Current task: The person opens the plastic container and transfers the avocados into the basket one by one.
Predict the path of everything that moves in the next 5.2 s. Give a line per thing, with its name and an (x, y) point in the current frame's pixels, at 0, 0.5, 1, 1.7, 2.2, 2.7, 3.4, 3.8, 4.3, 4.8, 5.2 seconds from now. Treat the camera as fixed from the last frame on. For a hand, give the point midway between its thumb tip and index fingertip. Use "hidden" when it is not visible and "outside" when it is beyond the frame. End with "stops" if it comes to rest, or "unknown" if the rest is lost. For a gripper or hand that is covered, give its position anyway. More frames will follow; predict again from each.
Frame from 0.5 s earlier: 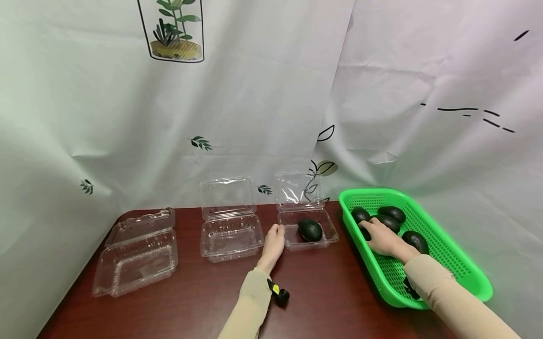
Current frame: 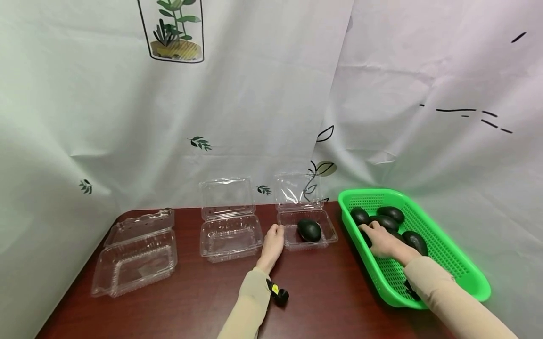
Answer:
dark avocado: (310, 231) (310, 231) (310, 231) (310, 231) (306, 227) (305, 226) (318, 209) (352, 206) (397, 216) (411, 240) (399, 259)
right hand: (363, 240) (360, 230) (333, 210) (300, 222) (296, 229) (295, 228) (311, 210) (346, 207) (390, 218) (403, 243) (393, 264)

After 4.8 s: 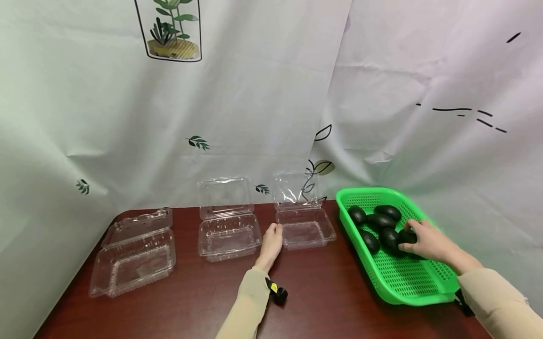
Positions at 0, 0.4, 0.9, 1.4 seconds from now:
dark avocado: (408, 238) (397, 257) (389, 261) (387, 261)
right hand: (401, 242) (390, 262) (382, 267) (380, 267)

